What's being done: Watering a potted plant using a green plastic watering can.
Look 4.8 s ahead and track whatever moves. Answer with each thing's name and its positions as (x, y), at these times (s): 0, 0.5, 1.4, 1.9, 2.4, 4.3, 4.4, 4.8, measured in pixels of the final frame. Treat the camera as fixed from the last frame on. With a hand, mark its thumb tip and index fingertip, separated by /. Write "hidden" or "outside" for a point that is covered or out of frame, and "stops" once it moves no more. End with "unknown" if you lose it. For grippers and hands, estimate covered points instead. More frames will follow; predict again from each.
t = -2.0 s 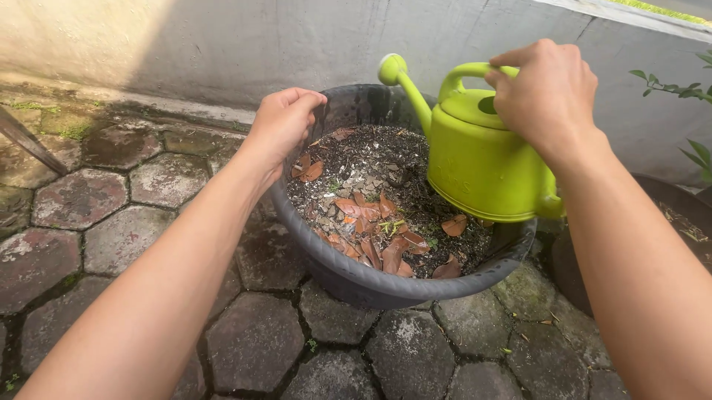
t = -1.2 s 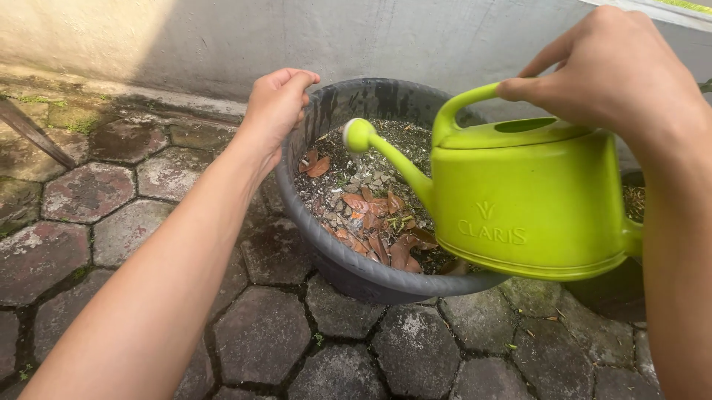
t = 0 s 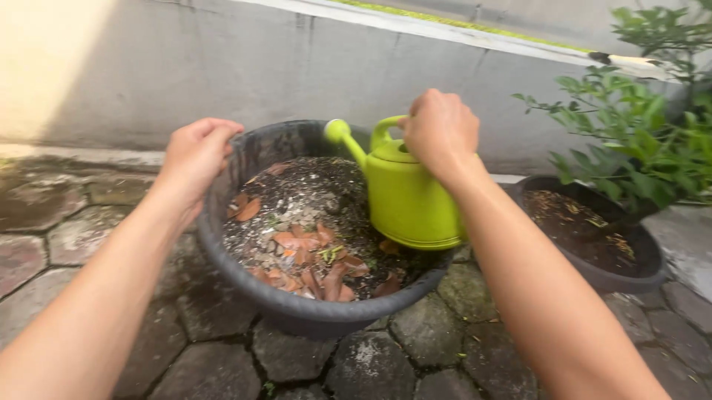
green plastic watering can: (412, 193) (395, 182) (467, 196) (432, 208) (386, 185) (540, 227) (539, 232) (500, 228)
left hand: (234, 125)/(242, 122) (230, 126)/(241, 123) (226, 131)/(238, 135) (226, 134)/(240, 136) (229, 134)/(242, 135) (245, 132)/(255, 135) stops
right hand: (409, 124)/(416, 123) (389, 119)/(394, 110) (426, 127)/(473, 115) (404, 138)/(434, 126) (389, 122)/(387, 105) (505, 138)/(554, 139) (506, 148)/(553, 147) (463, 145)/(501, 148)

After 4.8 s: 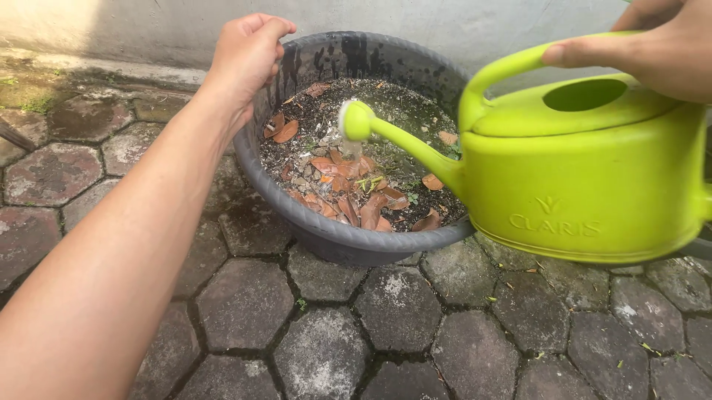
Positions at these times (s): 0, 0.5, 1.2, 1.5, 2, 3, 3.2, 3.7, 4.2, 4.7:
green plastic watering can: (581, 167) (482, 133) (471, 107) (421, 113) (495, 153) (521, 155) (540, 151) (594, 152) (538, 145) (481, 114)
left hand: (285, 29)/(295, 34) (281, 29)/(292, 32) (278, 33)/(290, 38) (275, 30)/(285, 35) (267, 30)/(279, 35) (273, 36)/(285, 39) (272, 35)/(285, 38) (276, 31)/(288, 36) (279, 27)/(292, 31) (273, 27)/(285, 31)
right hand: (554, 57)/(605, 62) (492, 40)/(520, 33) (498, 32)/(499, 6) (449, 31)/(448, 9) (486, 57)/(506, 38) (494, 57)/(519, 38) (509, 49)/(536, 33) (591, 33)/(621, 28) (534, 35)/(563, 30) (515, 34)/(509, 10)

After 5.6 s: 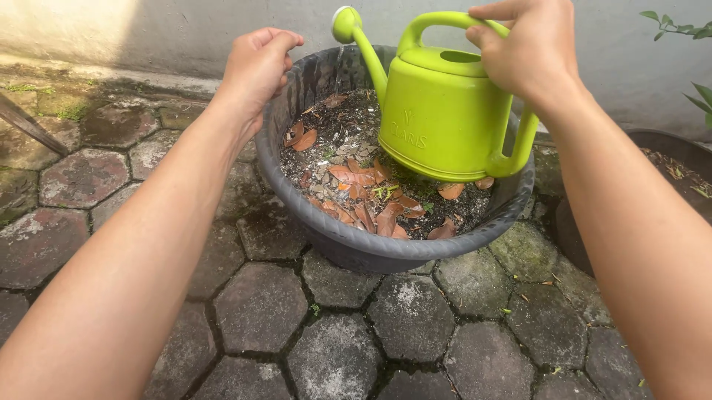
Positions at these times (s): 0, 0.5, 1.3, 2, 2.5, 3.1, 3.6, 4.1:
green plastic watering can: (445, 113) (455, 112) (481, 135) (522, 128) (536, 159) (492, 143) (573, 160) (635, 177)
right hand: (478, 32)/(479, 15) (473, 41)/(471, 18) (469, 44)/(517, 37) (503, 43)/(564, 29) (494, 57)/(563, 63) (474, 53)/(526, 46) (533, 52)/(616, 52) (602, 58)/(679, 68)

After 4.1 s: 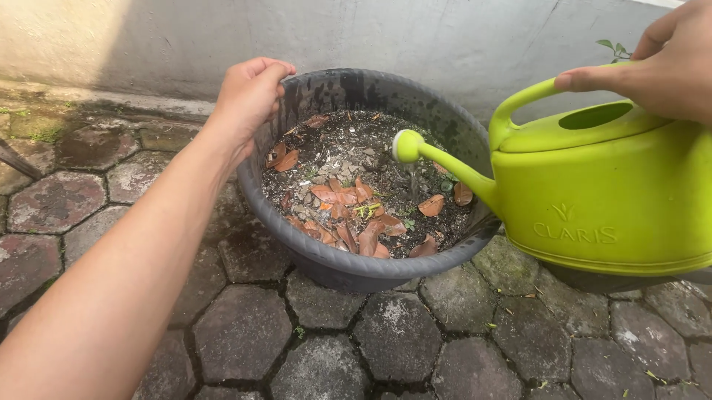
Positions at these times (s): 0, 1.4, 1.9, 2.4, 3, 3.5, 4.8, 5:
green plastic watering can: (603, 187) hidden (670, 214) (499, 169) (500, 138) (466, 130) (499, 146) (490, 132)
left hand: (285, 73)/(297, 76) (302, 63)/(314, 67) (318, 74)/(328, 78) (297, 66)/(311, 72) (276, 71)/(290, 74) (288, 70)/(302, 76) (284, 72)/(297, 78) (291, 72)/(301, 78)

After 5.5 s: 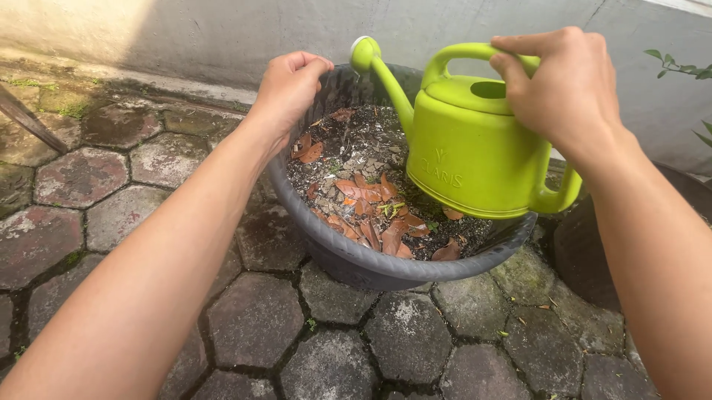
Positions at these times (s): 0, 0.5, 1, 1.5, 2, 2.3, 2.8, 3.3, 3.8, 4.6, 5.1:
green plastic watering can: (478, 147) (516, 176) (533, 193) (556, 168) (585, 197) (608, 194) (570, 176) (491, 171) (471, 182) (460, 165) (526, 120)
left hand: (324, 68)/(335, 75) (334, 68)/(346, 71) (341, 71)/(351, 76) (349, 97)/(340, 124) (348, 79)/(357, 86) (348, 78)/(356, 83) (352, 76)/(359, 83) (337, 64)/(347, 65) (324, 54)/(334, 52) (325, 50)/(335, 51) (319, 52)/(328, 53)
right hand: (508, 62)/(503, 42) (519, 85)/(524, 67) (529, 93)/(531, 81) (552, 76)/(563, 57) (573, 78)/(582, 74) (580, 105)/(588, 87) (545, 78)/(570, 61) (492, 77)/(511, 58) (453, 96)/(468, 76) (480, 62)/(487, 44) (520, 35)/(545, 17)

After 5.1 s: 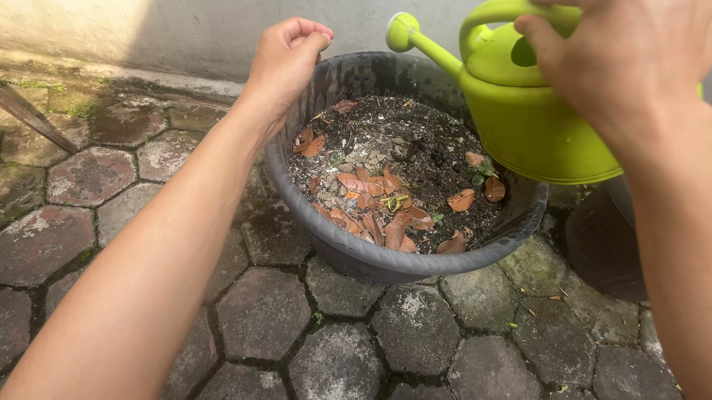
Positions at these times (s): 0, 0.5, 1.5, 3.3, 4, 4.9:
green plastic watering can: (540, 106) (537, 153) (540, 126) hidden (474, 146) (562, 160)
left hand: (323, 39)/(332, 39) (330, 40)/(339, 43) (326, 43)/(336, 45) (312, 34)/(331, 51) outside outside/(333, 21)
right hand: (534, 14)/outside (511, 48)/(572, 34) (498, 86)/(540, 55) unknown

